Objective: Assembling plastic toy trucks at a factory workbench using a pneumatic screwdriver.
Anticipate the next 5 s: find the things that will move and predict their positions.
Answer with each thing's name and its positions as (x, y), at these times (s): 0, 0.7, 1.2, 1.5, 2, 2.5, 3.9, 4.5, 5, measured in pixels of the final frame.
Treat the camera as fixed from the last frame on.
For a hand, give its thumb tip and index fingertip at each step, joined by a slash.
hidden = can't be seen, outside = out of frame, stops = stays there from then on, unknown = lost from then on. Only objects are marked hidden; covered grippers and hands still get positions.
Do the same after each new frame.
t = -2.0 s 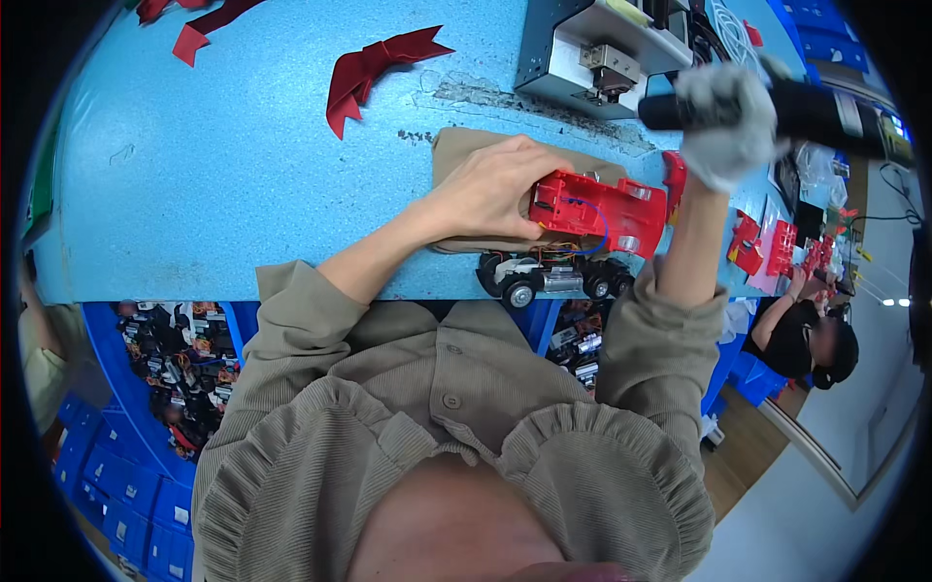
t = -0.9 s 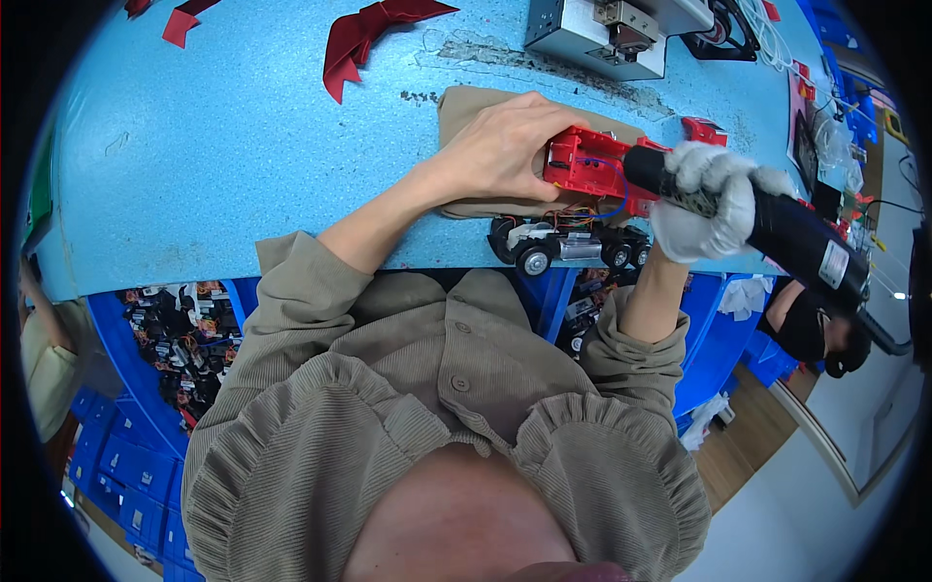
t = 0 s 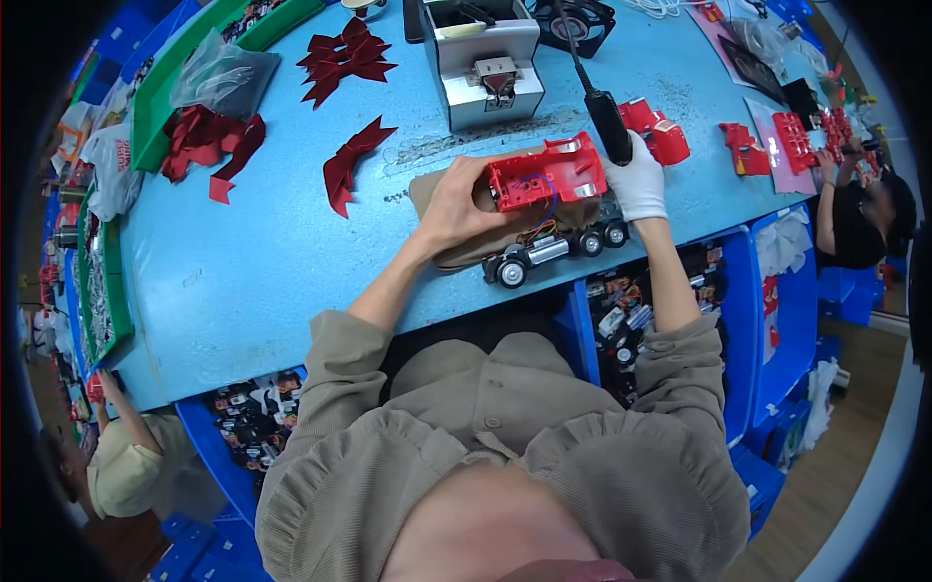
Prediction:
black powered screwdriver: (612, 134) (625, 162) (625, 162) (625, 162) (625, 162) (625, 162) (625, 162) (635, 140) outside
red toy truck cab: (546, 175) (464, 300) (184, 265) (135, 276) (135, 276) (135, 276) hidden hidden hidden
black wheeled truck chassis: (553, 250) (482, 311) (229, 268) (164, 281) (164, 281) (164, 281) hidden hidden hidden
red toy truck cab: (655, 134) (655, 134) (655, 134) (677, 134) (534, 143) (555, 172) (559, 176) (567, 181) (574, 178)
left hand: (511, 218)/(503, 169) (389, 309)/(435, 255) (192, 268)/(197, 241) (330, 240)/(334, 200) (557, 169)/(557, 99) (526, 204)/(575, 140) (521, 163)/(535, 145) (534, 173)/(533, 167) (534, 188)/(532, 183)
right hand: (599, 154)/(619, 137) (512, 334)/(504, 321) (527, 198)/(519, 179) (687, 138)/(694, 137) (757, 282)/(773, 260) (675, 364)/(673, 366) (544, 293)/(532, 286) (622, 149)/(637, 134) outside

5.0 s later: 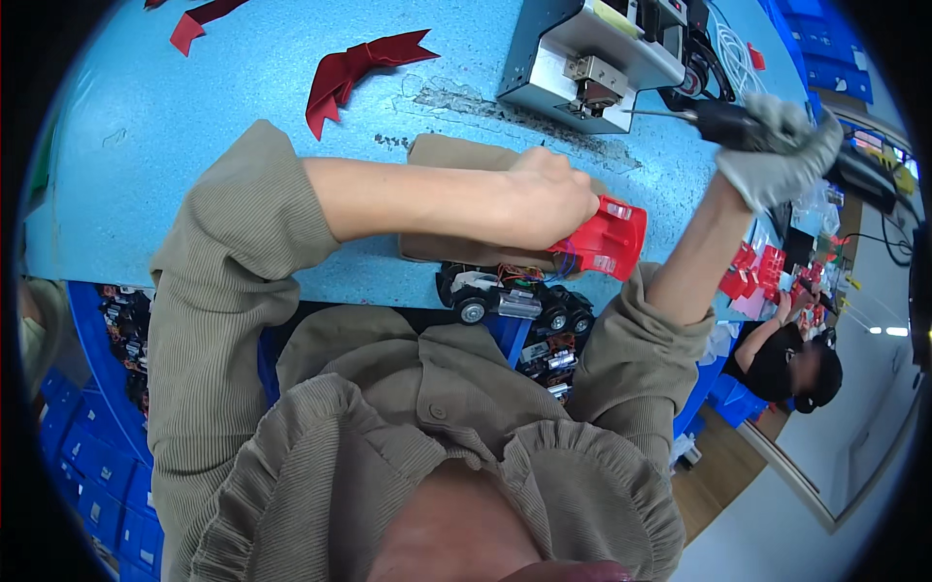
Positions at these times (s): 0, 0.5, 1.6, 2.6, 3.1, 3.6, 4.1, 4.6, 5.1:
black powered screwdriver: (786, 145) (757, 123) (682, 323) (768, 112) (758, 116) (731, 254) (696, 295) (686, 298) (674, 308)
red toy truck cab: (600, 236) (601, 238) (588, 228) (581, 236) (576, 230) (567, 229) (564, 228) (554, 221) (542, 213)
left hand: (557, 222)/(556, 212) (562, 219)/(558, 213) (563, 214)/(567, 207) (535, 248)/(576, 184) (535, 239)/(563, 184) stops
right hand: (835, 140)/(810, 122) (803, 201)/(745, 73) (705, 406)/(695, 286) (813, 177)/(746, 80) (815, 210)/(753, 97) (764, 334)/(727, 185) (718, 364)/(693, 244) (711, 364)/(688, 239) (642, 262)/(616, 209)

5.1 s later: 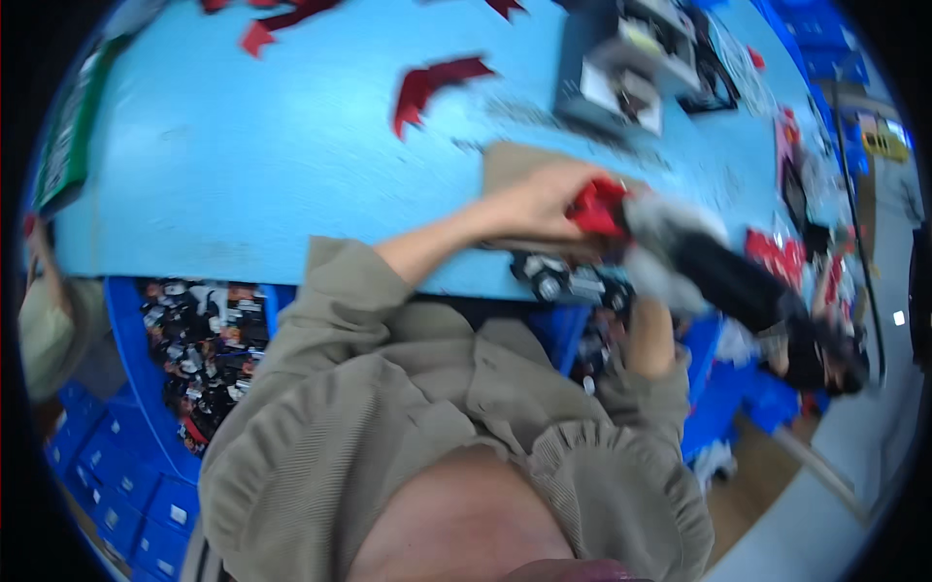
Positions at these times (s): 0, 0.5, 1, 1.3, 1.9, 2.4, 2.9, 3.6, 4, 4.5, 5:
black powered screwdriver: (714, 269) (681, 229) (655, 234) stops
red toy truck cab: (600, 208) (630, 236) (480, 214) (302, 183) (122, 113) (122, 113) (122, 113) (122, 113) (122, 113) (122, 113) hidden
black wheeled truck chassis: (571, 282) (571, 282) (505, 293) (374, 244) (154, 117) (154, 117) (154, 117) hidden hidden hidden hidden
red toy truck cab: hidden hidden hidden hidden hidden hidden (707, 248) (692, 260) (635, 215) (639, 227) (639, 227)
black wheeled truck chassis: hidden hidden hidden hidden hidden hidden hidden hidden (603, 379) (682, 429) (597, 315)
red toy truck cab: hidden hidden hidden hidden hidden hidden (706, 217) (691, 265) stops
red toy truck cab: hidden hidden hidden hidden hidden hidden (742, 219) hidden hidden (703, 217) (703, 217)
left hand: (596, 241)/(614, 187) (596, 250)/(611, 201) (455, 261)/(513, 216) (346, 251)/(364, 217) (259, 163)/(280, 117) (160, 288)/(154, 271) (271, 153)/(279, 141) (685, 308)/(694, 237) (604, 238)/(657, 179) (610, 342)/(662, 301) (555, 329)/(592, 272)
right hand: (684, 239)/(656, 204) (669, 232)/(684, 230) (550, 322)/(558, 319) (386, 326)/(374, 324) (747, 257)/(762, 260) (771, 262)/(768, 261) (744, 230)/(739, 231) (691, 374)/(709, 353) (600, 374)/(619, 381) (678, 442)/(702, 412) (619, 370)/(631, 324)

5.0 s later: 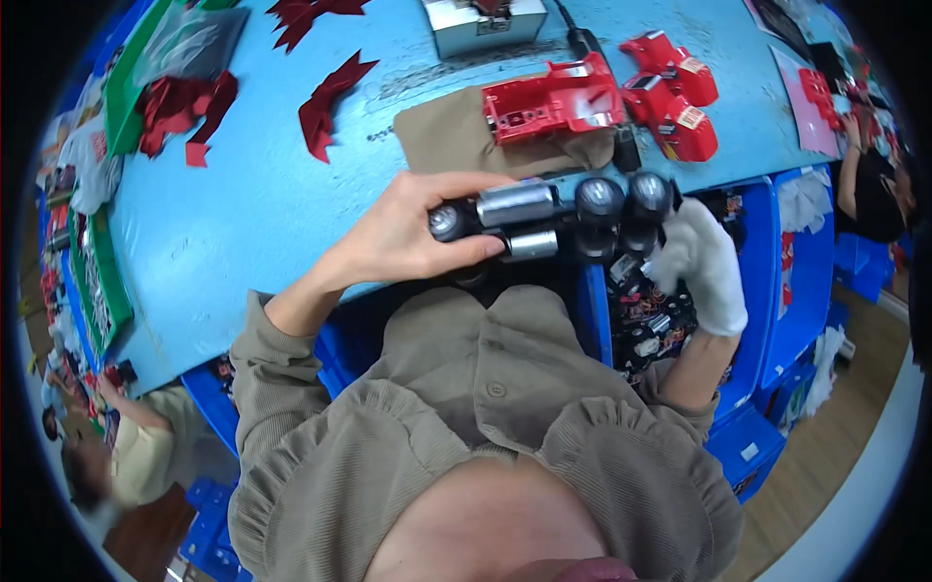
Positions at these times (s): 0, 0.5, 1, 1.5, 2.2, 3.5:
black powered screwdriver: (612, 102) (612, 102) (612, 102) (611, 102) outside (631, 78)
red toy truck cab: (553, 102) (553, 102) (553, 102) (553, 102) (535, 94) (566, 99)
black wheeled truck chassis: (550, 218) (525, 292) (537, 222) (532, 204) stops
left hand: (493, 255)/(511, 176) (488, 238)/(510, 181) (397, 120)/(402, 107) (517, 98)/(512, 87) (485, 118)/(477, 102) (528, 112)/(526, 103)
right hand: (631, 273)/(627, 214) (603, 277)/(592, 238) (596, 222)/(589, 196) (613, 141)/(620, 111) unknown

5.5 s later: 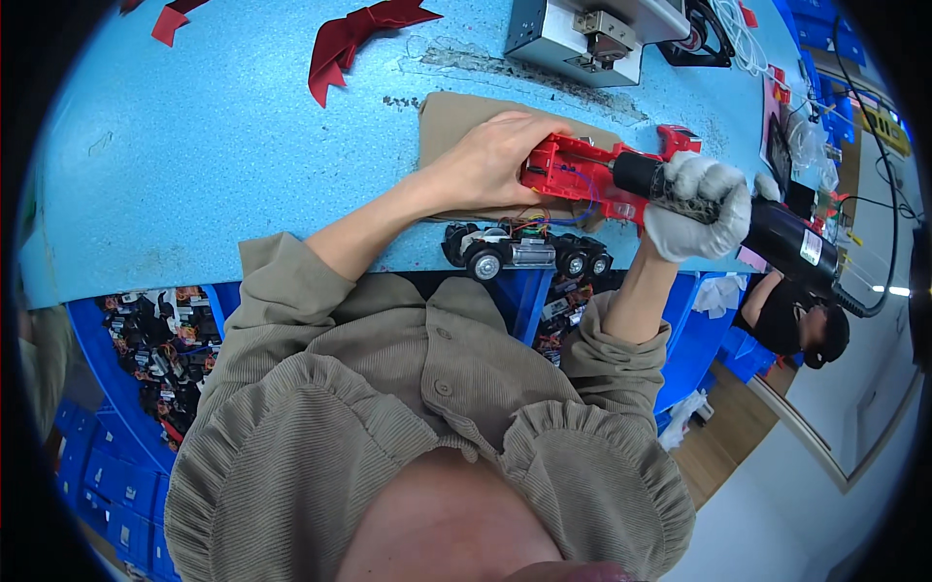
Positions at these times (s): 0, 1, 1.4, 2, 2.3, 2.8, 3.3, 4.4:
black powered screwdriver: (728, 214) (788, 272) (636, 171) (626, 203) stops
red toy truck cab: (582, 175) (613, 184) (601, 191) (285, 329) (229, 336) (74, 165) hidden hidden
black wheeled truck chassis: (524, 252) (524, 252) (524, 252) (446, 270) (319, 276) (128, 171) hidden hidden
red toy truck cab: (673, 208) (673, 208) (673, 208) (673, 208) (673, 208) (673, 208) (670, 251) (609, 170)
left hand: (551, 193)/(571, 133) (546, 183)/(563, 121) (542, 189)/(557, 130) (265, 233)/(296, 190) (210, 277)/(227, 240) (86, 179)/(98, 131) (458, 213)/(519, 169) (563, 202)/(644, 168)
right hand: (742, 202)/(761, 181) (774, 243)/(795, 241) (619, 180)/(633, 161) (496, 294)/(528, 309) (346, 313)/(339, 317) (501, 244)/(501, 239) (672, 268)/(676, 267) (615, 296)/(623, 292)

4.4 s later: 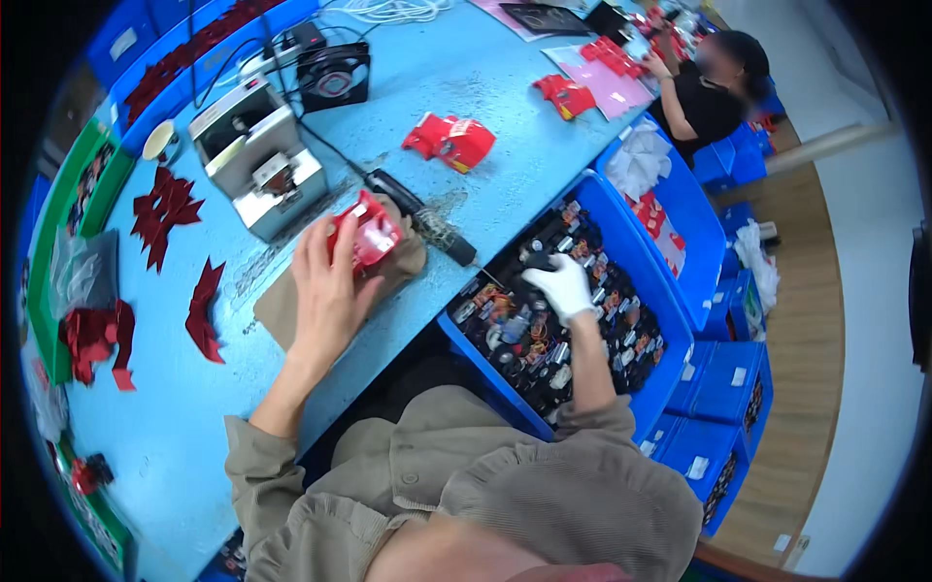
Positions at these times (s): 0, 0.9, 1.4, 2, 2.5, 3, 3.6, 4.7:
black powered screwdriver: (422, 218) (422, 218) (422, 218) (435, 208) (478, 108) (238, 100) (368, 218) (349, 246)
red toy truck cab: (364, 233) (359, 243) (359, 243) (359, 243) (376, 230) (380, 235) stops
black wheeled truck chassis: (530, 276) (453, 298) (414, 306) (372, 339) (385, 334) stops
left hand: (368, 280)/(351, 216) (355, 365)/(349, 354) (280, 301)/(277, 295) (316, 264)/(311, 260) (343, 254)/(344, 245) (343, 253)/(343, 251) (352, 253)/(351, 247) (354, 247)/(356, 235)
right hand: (524, 275)/(538, 262) (504, 261)/(484, 257) (493, 284)/(480, 288) (430, 219)/(433, 190) (521, 45)/(510, 21) (216, 67)/(235, 70) (480, 123)/(451, 125) (441, 179)/(410, 122)

